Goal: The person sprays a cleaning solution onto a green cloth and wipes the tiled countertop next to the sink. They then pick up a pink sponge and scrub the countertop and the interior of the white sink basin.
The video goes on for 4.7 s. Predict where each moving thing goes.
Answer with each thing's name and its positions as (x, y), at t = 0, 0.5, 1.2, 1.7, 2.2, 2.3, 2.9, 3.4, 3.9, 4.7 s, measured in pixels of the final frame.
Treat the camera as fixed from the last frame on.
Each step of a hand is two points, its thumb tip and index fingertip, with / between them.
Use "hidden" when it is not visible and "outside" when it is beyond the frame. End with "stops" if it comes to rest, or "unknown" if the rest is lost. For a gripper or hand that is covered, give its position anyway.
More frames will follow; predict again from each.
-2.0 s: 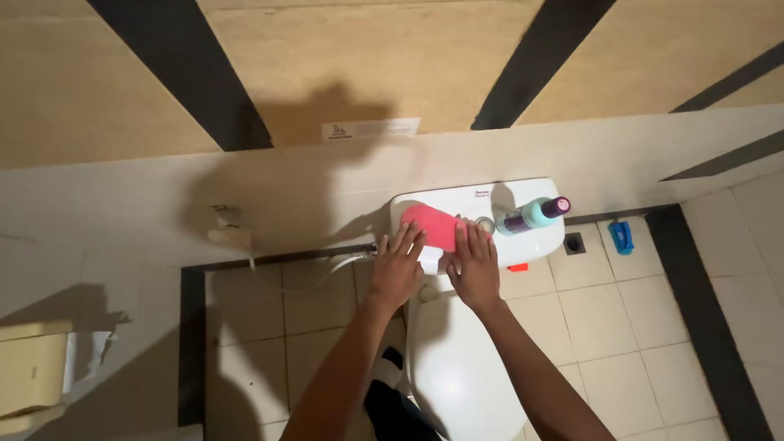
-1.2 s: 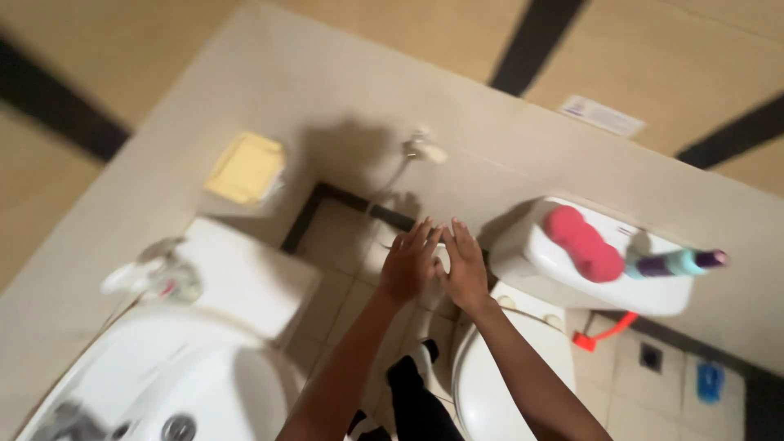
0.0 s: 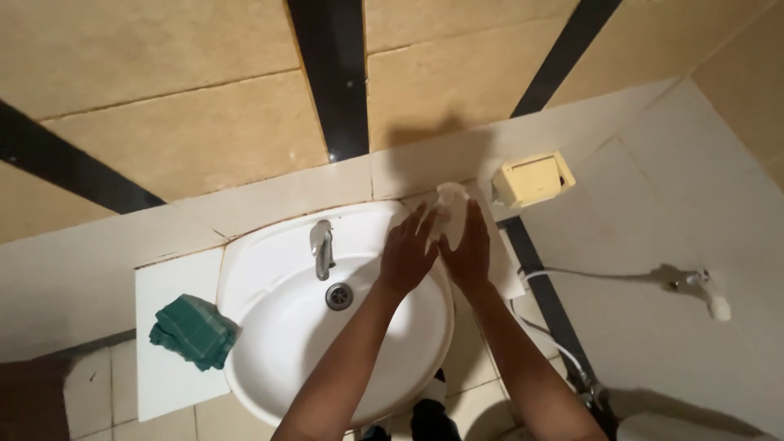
clear spray bottle with white trigger: (450, 218) (463, 227) (407, 384) (395, 395) (397, 387) (390, 390) (389, 374) (385, 372) (372, 381) (380, 369)
left hand: (436, 244)/(432, 209) (461, 221)/(466, 208) (397, 340)/(400, 329) (385, 374)/(393, 354) (376, 385)/(388, 343) (378, 379)/(386, 340) (377, 405)/(391, 354) (368, 385)/(377, 364) (352, 351)/(359, 340) (365, 327)/(373, 314)
right hand: (440, 235)/(471, 200) (449, 226)/(477, 196) (400, 339)/(418, 341) (405, 346)/(411, 358) (410, 337)/(414, 353) (398, 339)/(405, 349) (411, 333)/(410, 336) (396, 337)/(411, 330) (378, 326)/(386, 347) (382, 314)/(391, 331)

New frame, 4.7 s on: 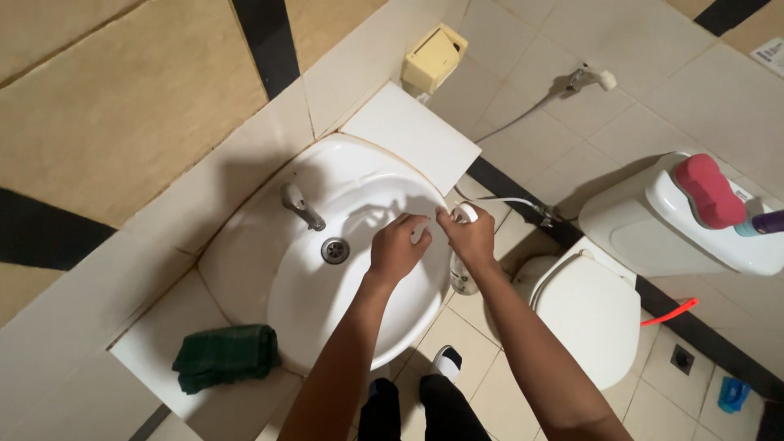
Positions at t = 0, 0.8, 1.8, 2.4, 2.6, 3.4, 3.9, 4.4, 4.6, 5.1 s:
clear spray bottle with white trigger: (463, 252) (460, 248) (447, 254) (411, 254) (424, 256) (504, 292) (494, 343) (413, 423) (380, 433) (288, 386)
green cloth: (225, 356) (225, 356) (225, 356) (225, 356) (225, 356) (225, 356) (225, 356) (225, 356) (225, 356) (217, 370)
left hand: (428, 232)/(426, 220) (428, 225)/(427, 214) (405, 236)/(405, 224) (376, 237)/(374, 229) (379, 239)/(377, 230) (460, 250)/(462, 245) (452, 297)/(453, 289) (365, 381)/(369, 368) (336, 386)/(339, 376) (259, 375)/(261, 331)
right hand: (438, 211)/(449, 223) (440, 209)/(447, 220) (418, 223)/(429, 227) (379, 229)/(390, 233) (394, 228)/(403, 230) (483, 253)/(494, 257) (471, 301)/(482, 307) (393, 377)/(404, 387) (363, 385)/(373, 393) (272, 339)/(286, 344)

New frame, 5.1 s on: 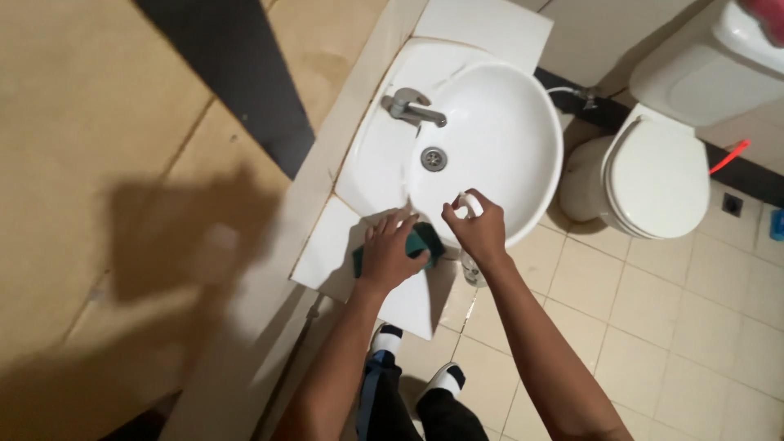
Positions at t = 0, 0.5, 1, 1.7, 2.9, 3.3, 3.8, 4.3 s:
clear spray bottle with white trigger: (472, 243) (444, 248) (437, 269) (505, 360) (483, 392) (572, 413) (602, 410) (506, 298)
green cloth: (398, 251) (382, 250) (365, 271) (407, 316) (362, 381) (445, 370) (471, 353) (386, 282)
left hand: (425, 254)/(414, 217) (402, 273)/(400, 224) (381, 285)/(367, 239) (421, 325)/(416, 282) (365, 395)/(371, 343) (433, 370)/(459, 338) (455, 352)/(488, 324) (381, 294)/(400, 256)
right hand: (445, 207)/(456, 211) (418, 214)/(429, 217) (409, 239)/(419, 244) (477, 326)/(488, 329) (445, 367)/(455, 362) (549, 374)/(554, 374) (584, 366)/(589, 367) (476, 267)/(484, 271)

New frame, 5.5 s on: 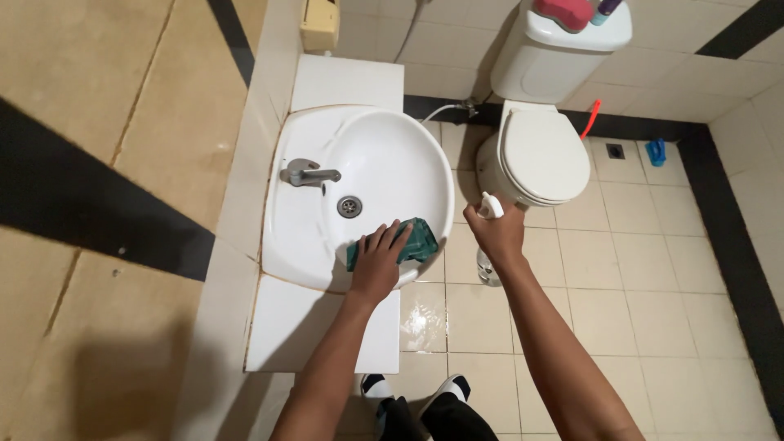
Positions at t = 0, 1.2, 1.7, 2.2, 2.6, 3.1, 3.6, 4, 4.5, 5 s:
clear spray bottle with white trigger: (489, 243) (355, 320) (617, 387) outside (779, 251) (674, 37) outside outside outside outside
green cloth: (393, 245) (305, 304) (416, 300) (540, 295) (518, 232) (500, 133) (592, 62) (644, 21) outside outside
left hand: (387, 261)/(409, 227) (310, 318)/(316, 280) (409, 313)/(436, 280) (525, 304)/(566, 280) (506, 245)/(538, 214) (491, 151)/(517, 119) (573, 79)/(613, 52) (630, 39)/(660, 12) (619, 13)/outside outside
right hand: (469, 208)/(480, 208) (353, 255)/(360, 252) (505, 263)/(503, 268) (662, 272)/(650, 272) (620, 195)/(612, 195) (578, 93)/(573, 91) (671, 29)/(661, 34) outside outside outside

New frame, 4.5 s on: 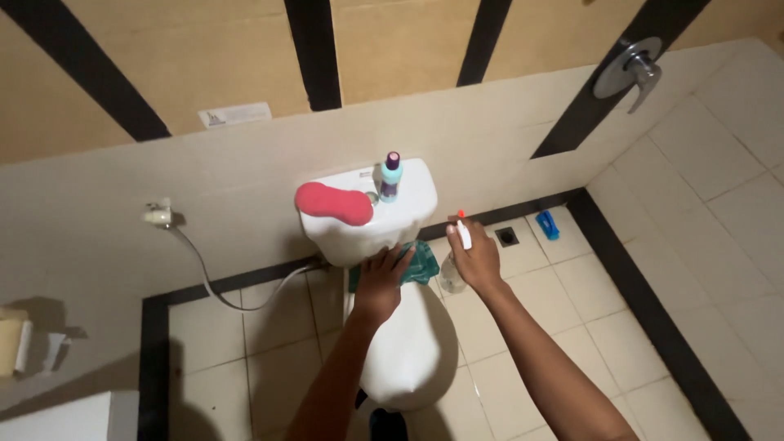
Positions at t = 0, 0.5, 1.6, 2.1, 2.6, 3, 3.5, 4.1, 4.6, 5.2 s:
pink sponge: (334, 203) (334, 203) (334, 203) (334, 203) (322, 173) (328, 193) (326, 267) (338, 243) (350, 261) outside
clear spray bottle with white trigger: (456, 260) (480, 87) (432, 14) (433, 9) (433, 9) (433, 9) (433, 9) (433, 9) (433, 9) hidden
green cloth: (396, 266) (417, 149) (405, 110) (414, 109) (435, 111) (438, 101) (387, 93) (381, 95) (381, 95) hidden
left hand: (392, 281)/(411, 248) (398, 200)/(409, 166) (396, 178)/(390, 146) (399, 182)/(400, 156) (360, 167)/(350, 135) (354, 167)/(353, 150) (349, 226)/(325, 215) (363, 209)/(341, 192) (385, 233)/(345, 212) outside
right hand: (449, 228)/(451, 219) (450, 120)/(447, 124) (394, 103)/(392, 86) (423, 165)/(405, 140) (438, 161)/(430, 150) (443, 160)/(435, 146) (390, 149)/(376, 134) (371, 188)/(348, 158) (394, 226)/(357, 207) outside

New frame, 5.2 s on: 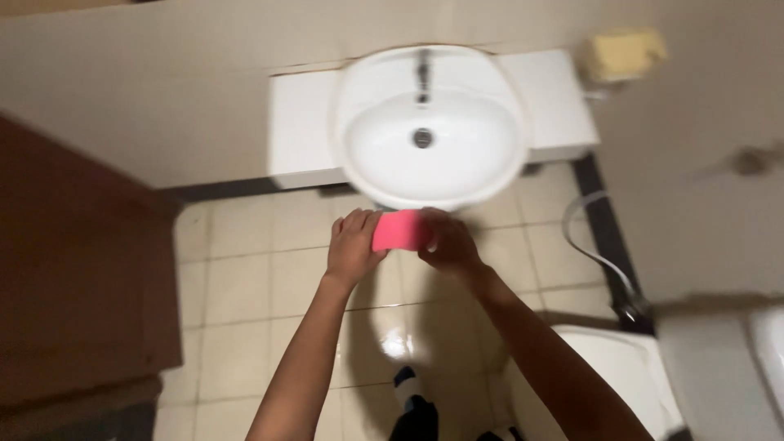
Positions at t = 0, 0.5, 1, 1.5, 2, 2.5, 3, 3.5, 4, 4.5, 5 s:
pink sponge: (392, 230) (246, 144) (190, 70) (187, 68) (178, 41) (179, 33) (168, 26) (115, 24) (88, 10) (125, 15) (119, 15)
left hand: (385, 250)/(378, 212) (299, 185)/(286, 149) (245, 144)/(236, 106) (254, 139)/(246, 110) (252, 116)/(257, 86) (253, 107)/(262, 83) (247, 120)/(256, 86) (207, 123)/(227, 106) (193, 117)/(210, 107) (219, 99)/(234, 90) (217, 106)/(230, 90)
right hand: (423, 243)/(418, 216) (308, 182)/(308, 139) (266, 141)/(258, 103) (266, 131)/(267, 107) (259, 111)/(273, 79) (256, 108)/(274, 79) (253, 108)/(269, 81) (210, 137)/(234, 124) (195, 132)/(212, 118) (223, 116)/(234, 100) (214, 126)/(226, 107)

